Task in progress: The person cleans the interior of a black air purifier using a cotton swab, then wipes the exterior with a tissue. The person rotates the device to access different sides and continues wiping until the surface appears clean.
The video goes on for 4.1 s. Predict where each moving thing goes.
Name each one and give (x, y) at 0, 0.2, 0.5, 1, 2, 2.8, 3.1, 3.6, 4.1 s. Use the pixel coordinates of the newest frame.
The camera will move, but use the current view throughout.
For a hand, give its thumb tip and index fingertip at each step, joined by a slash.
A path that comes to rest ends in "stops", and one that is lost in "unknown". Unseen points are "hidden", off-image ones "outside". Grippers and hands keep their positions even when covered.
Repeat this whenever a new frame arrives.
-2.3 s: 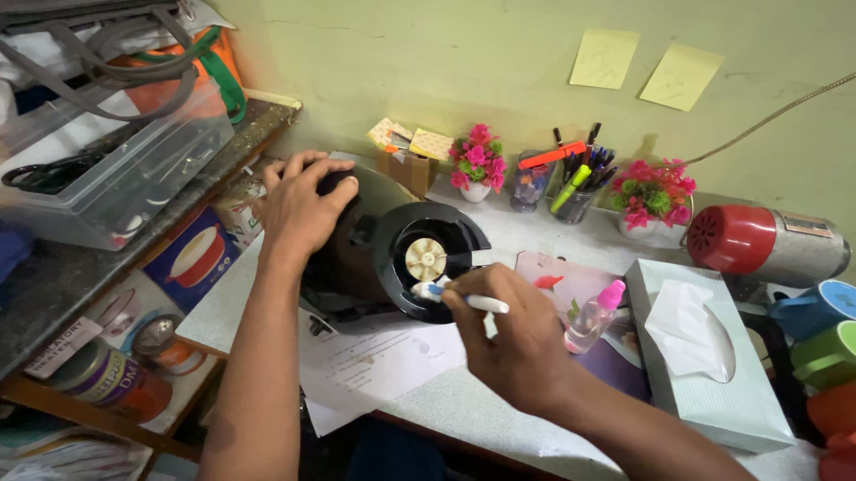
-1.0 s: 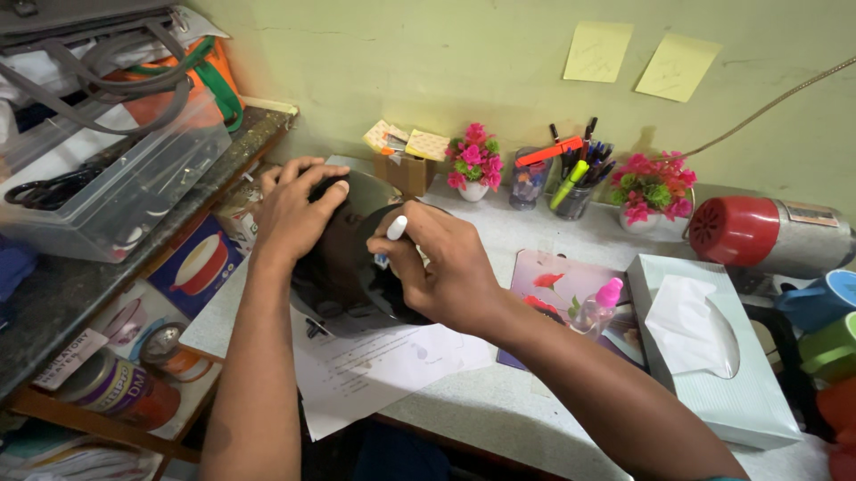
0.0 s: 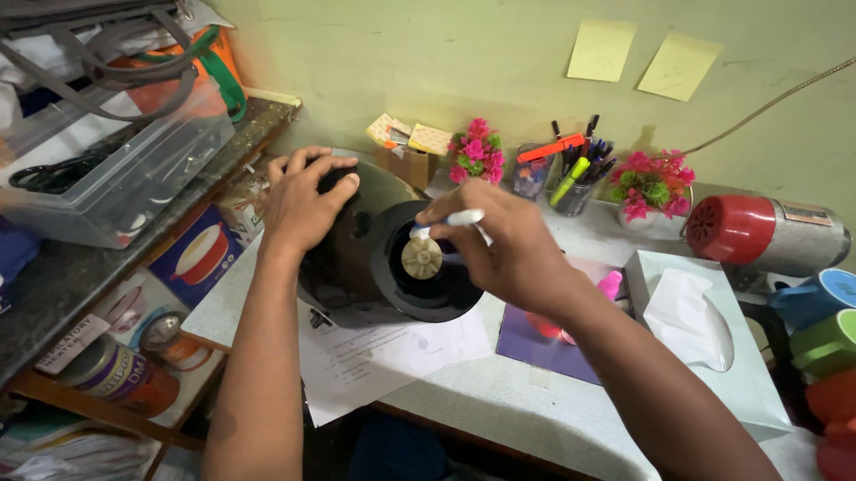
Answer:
blue and white pen: (452, 222) (451, 224) (453, 222) (447, 213) (451, 292) (469, 223) (500, 211) (513, 219) (504, 241)
small white tissue wad: (419, 234) (418, 231) (426, 230) (441, 239) hidden (446, 253) (445, 239) (452, 238) (452, 240)
right hand: (444, 228)/(437, 219) (450, 229)/(436, 222) (462, 237)/(451, 231) (456, 223)/(444, 222) (457, 293)/(441, 290) (472, 226)/(467, 223) (492, 216)/(494, 215) (514, 220)/(509, 218) (503, 234)/(506, 229)

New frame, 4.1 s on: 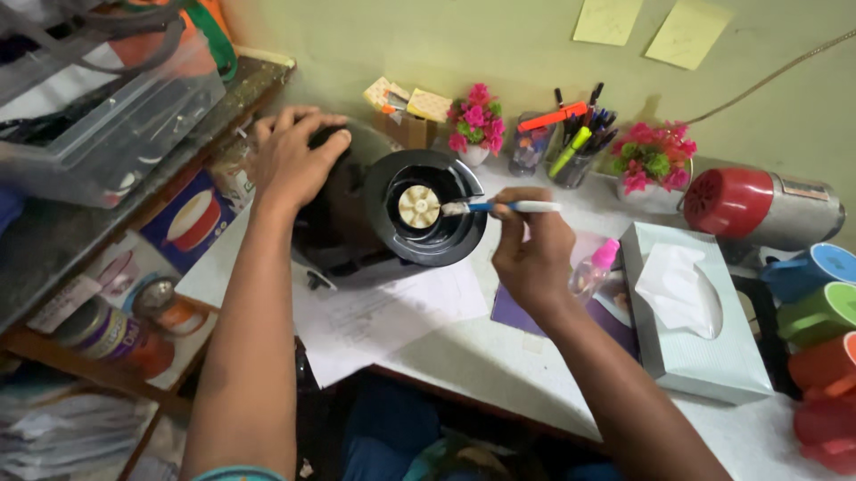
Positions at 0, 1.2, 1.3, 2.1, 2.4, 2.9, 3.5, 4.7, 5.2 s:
black appliance base: (374, 203) (367, 203) (369, 200) (375, 197) (378, 207) (382, 213) (390, 239) (386, 214) (383, 176)
blue and white pen: (508, 207) (550, 205) (555, 221) (427, 318) (481, 321) (539, 283) stops
small white tissue wad: (453, 208) (489, 234) (503, 241) (307, 461) (307, 461) (307, 461) (307, 461) (307, 461) hidden
left hand: (346, 143)/(339, 131) (342, 138)/(338, 126) (342, 139)/(337, 128) (347, 138)/(345, 124) (352, 141)/(349, 126) (357, 146)/(354, 129) (359, 177)/(361, 142) (319, 135)/(314, 128) (266, 127)/(299, 124)
right hand: (505, 204)/(508, 199) (550, 199)/(541, 205) (562, 211)/(546, 221) (431, 306)/(418, 313) (479, 329)/(493, 318) (426, 311)/(493, 214) (408, 358)/(488, 285) (424, 306)/(506, 223) (431, 219)/(509, 100)

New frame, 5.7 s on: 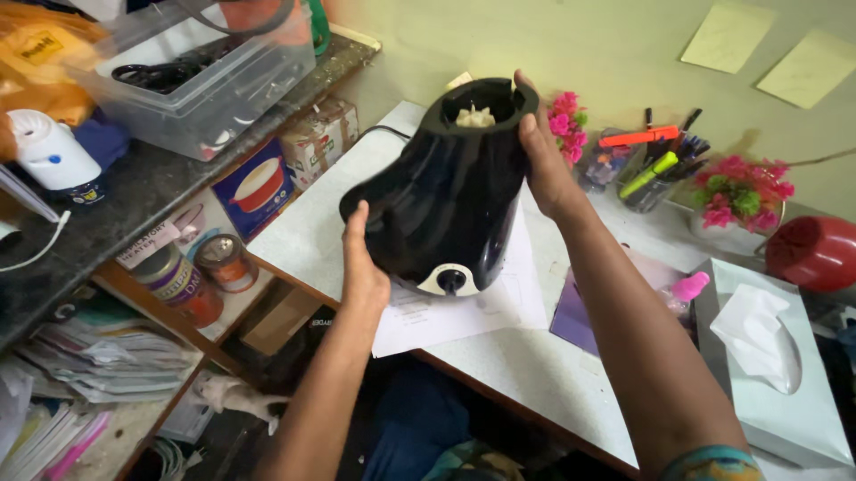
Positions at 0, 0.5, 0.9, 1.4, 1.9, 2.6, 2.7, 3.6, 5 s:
black appliance base: (448, 194) (446, 189) (452, 177) (479, 185) stops
white tissue sheet: (754, 333) (754, 333) (754, 333) (754, 333) (801, 322) (841, 328) (788, 359) (524, 327) (579, 337)
left hand: (360, 206)/(374, 199) (390, 219)/(371, 204) (410, 229)/(366, 208) (560, 354)/(514, 286) (699, 416)/(710, 361) (752, 434)/(754, 344) (788, 442)/(762, 321) (517, 340)/(529, 316) (488, 329)/(513, 294)
right hand: (529, 116)/(520, 75) (545, 78)/(510, 48) (558, 116)/(572, 86) (599, 312)/(622, 288) outside outside outside (575, 330)/(562, 306) (680, 308)/(675, 308)

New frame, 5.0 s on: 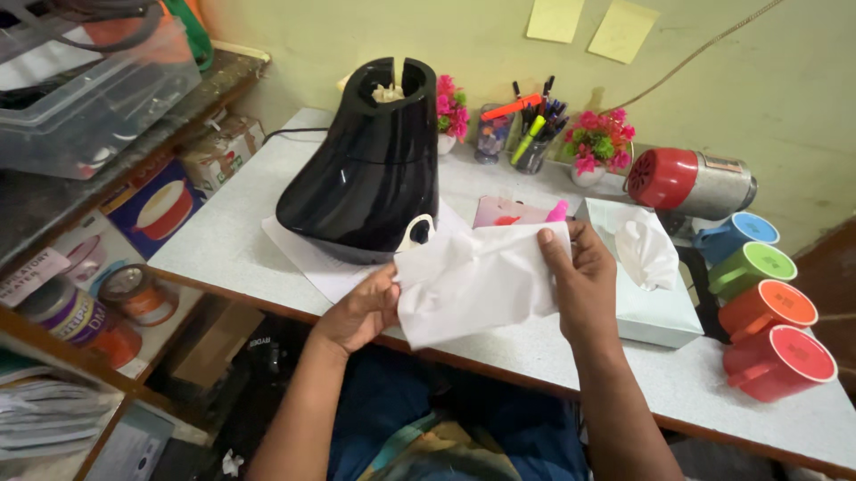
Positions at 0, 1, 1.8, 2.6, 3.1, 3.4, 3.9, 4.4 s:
white tissue sheet: (479, 282) (456, 260) (471, 295) (476, 291) (462, 310) (477, 319) (475, 309) (467, 313)
clear spray bottle with pink top: (556, 215) (556, 215) (556, 215) (556, 215) (556, 215) (556, 215) (550, 244) (513, 313)
left hand: (395, 288)/(421, 259) (404, 287)/(397, 255) (476, 313)/(435, 235) (466, 322)/(459, 312) (444, 298)/(445, 287) (458, 319)/(446, 290) (459, 333)/(462, 301) (456, 337)/(459, 293)
right hand: (543, 234)/(542, 235) (513, 286)/(521, 257) (476, 291)/(468, 282) (433, 243)/(430, 232) (481, 286)/(483, 272) (524, 250)/(588, 206) (547, 240)/(569, 202) (490, 332)/(501, 252)

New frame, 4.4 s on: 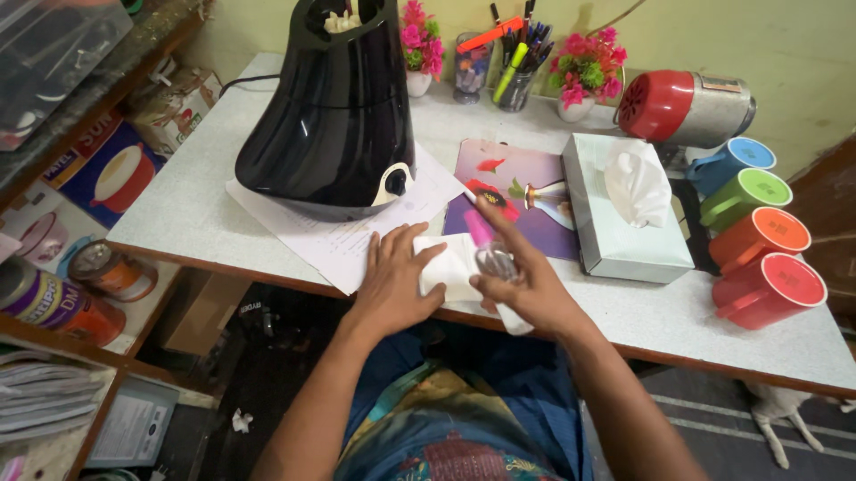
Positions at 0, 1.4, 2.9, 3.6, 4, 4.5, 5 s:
white tissue sheet: (447, 266) (429, 276) stops
clear spray bottle with pink top: (495, 263) (472, 274) (499, 293) (499, 283) (501, 271) (461, 270) (455, 280)
left hand: (441, 291)/(442, 246) (446, 294)/(420, 219) (426, 271)/(419, 218) (423, 278)/(419, 217) stops
right hand: (474, 284)/(483, 199) (457, 297)/(455, 238) (479, 312)/(483, 251) (477, 303)/(496, 241) (475, 286)/(496, 226) (447, 292)/(446, 232) (443, 306)/(439, 251)

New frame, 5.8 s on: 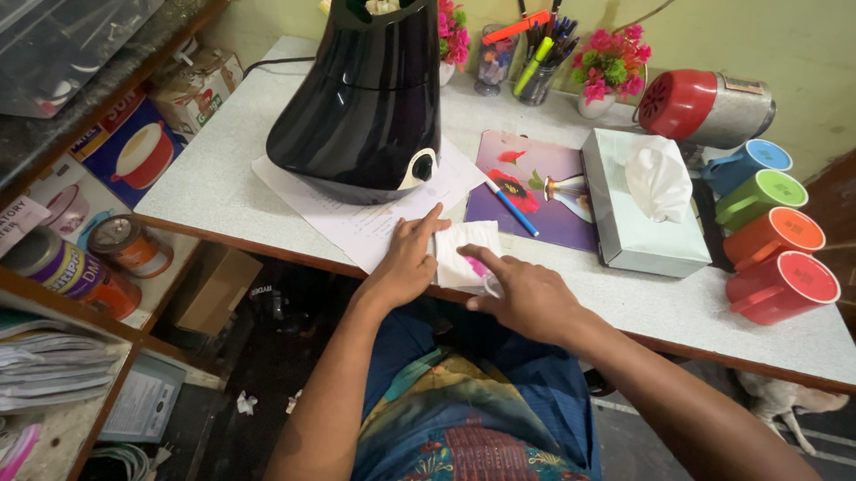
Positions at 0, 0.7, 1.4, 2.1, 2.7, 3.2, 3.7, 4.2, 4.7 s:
white tissue sheet: (461, 253) (461, 253) (461, 253) (461, 253) (461, 253) (461, 253) (461, 253) (478, 254) (485, 250)
clear spray bottle with pink top: (487, 278) (494, 262) (504, 243) (520, 285) (486, 259) (511, 236) (488, 249) (582, 224) (595, 238)
left hand: (426, 258)/(438, 204) (424, 257)/(440, 204) (424, 257)/(440, 204) (425, 255)/(441, 204) (426, 257)/(441, 206) (437, 244)/(442, 203) (444, 232)/(444, 203) (440, 233)/(429, 217) (452, 227)/(453, 227)
right hand: (470, 306)/(463, 249) (475, 287)/(472, 230) (482, 263)/(483, 211) (502, 309)/(494, 250) (465, 281)/(464, 228) (493, 262)/(496, 207) (471, 273)/(468, 219) (538, 225)/(600, 176) (548, 252)/(586, 215)

